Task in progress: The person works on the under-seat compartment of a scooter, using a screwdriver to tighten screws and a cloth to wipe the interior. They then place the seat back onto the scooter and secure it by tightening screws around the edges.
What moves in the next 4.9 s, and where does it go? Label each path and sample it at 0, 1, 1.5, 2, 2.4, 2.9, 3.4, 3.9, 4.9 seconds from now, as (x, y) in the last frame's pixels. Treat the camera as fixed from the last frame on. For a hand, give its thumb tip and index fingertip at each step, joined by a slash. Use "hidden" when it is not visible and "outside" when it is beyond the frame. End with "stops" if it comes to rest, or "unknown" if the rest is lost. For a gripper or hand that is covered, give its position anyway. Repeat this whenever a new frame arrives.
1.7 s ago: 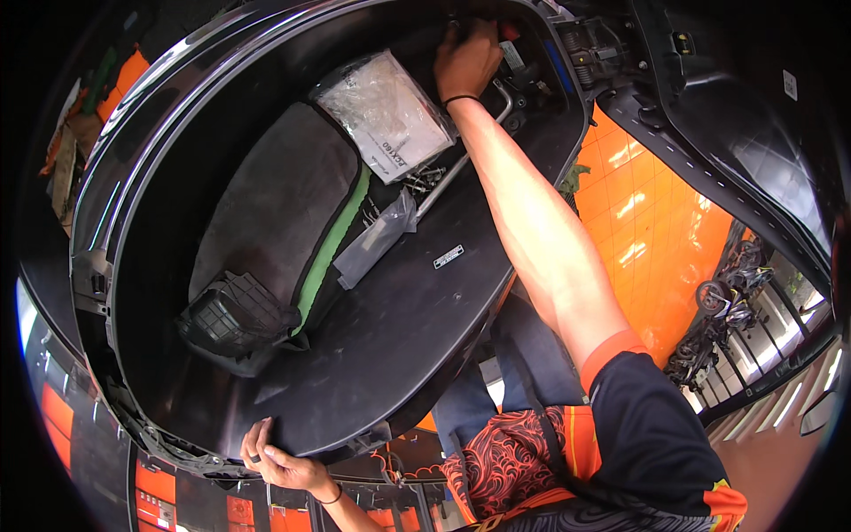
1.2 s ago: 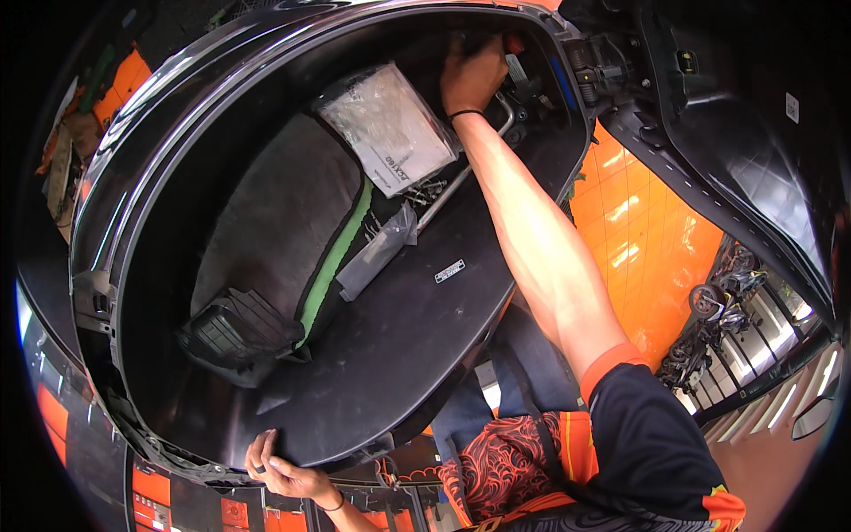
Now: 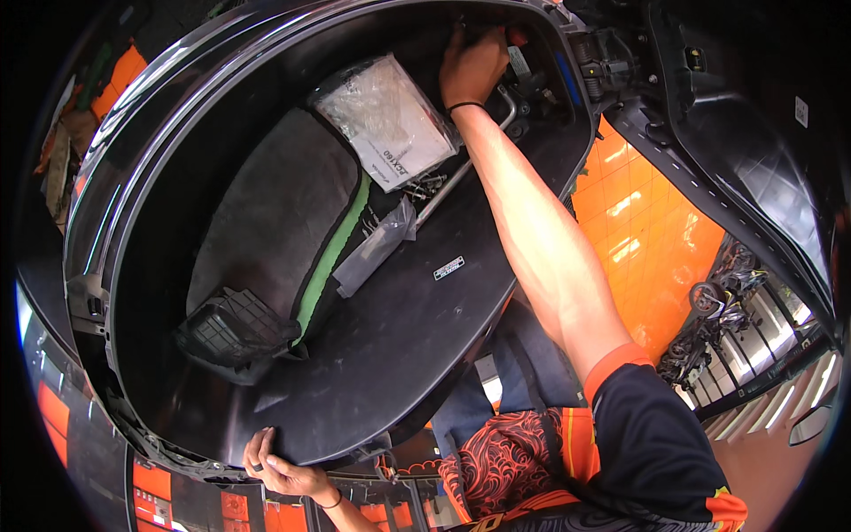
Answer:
small silver bolt: hidden hidden hidden hidden hidden hidden (501, 133) (487, 264) hidden
left hand: (270, 456)/(271, 433) (268, 457)/(270, 433) (268, 457)/(269, 433) (267, 449)/(267, 427) (264, 448)/(264, 425) (260, 450)/(260, 425) (259, 447)/(259, 427) (454, 358)/(444, 334) (512, 139)/(504, 130)
right hand: (458, 26)/(473, 29) (462, 24)/(470, 30) (461, 24)/(471, 24) (460, 65)/(477, 66) (403, 107)/(412, 85) (465, 138)/(481, 113) (505, 129)/(502, 119) (496, 265)/(481, 244) (564, 37)/(571, 27)

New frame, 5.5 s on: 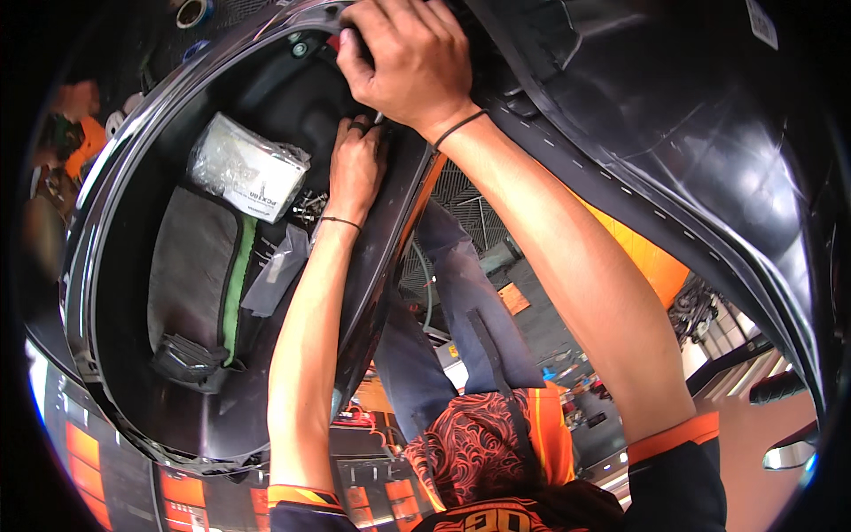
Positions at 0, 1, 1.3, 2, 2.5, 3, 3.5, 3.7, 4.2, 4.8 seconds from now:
small silver bolt: hidden hidden hidden hidden hidden hidden (388, 124) (394, 121) (409, 115) (427, 108)
left hand: (382, 139)/(383, 127) (386, 137)/(388, 124) (384, 144)/(388, 129) (391, 140)/(389, 128) (389, 141)/(386, 128) (388, 146)/(390, 126) (386, 140)/(383, 121) (385, 144)/(391, 125) (394, 142)/(394, 124) (356, 176)/(356, 163)
right hand: (351, 28)/(360, 10) (355, 29)/(358, 9) (355, 30)/(357, 9) (357, 28)/(358, 9) (358, 26)/(359, 9) (357, 27)/(359, 7) (358, 24)/(360, 4) (356, 22)/(359, 1) (361, 22)/(362, 15) (376, 16)/(377, 7)

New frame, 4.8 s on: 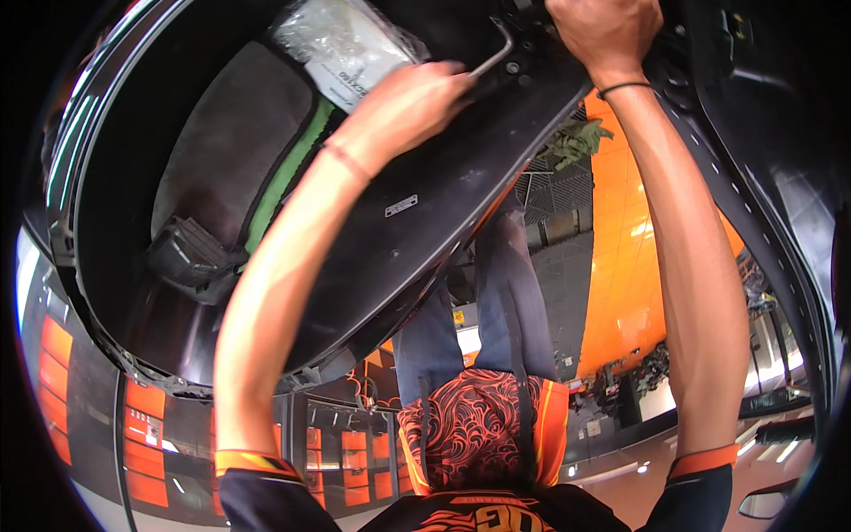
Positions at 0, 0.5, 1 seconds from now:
left hand: (454, 100)/(458, 88) (421, 128)/(427, 118) (426, 122)/(441, 109)

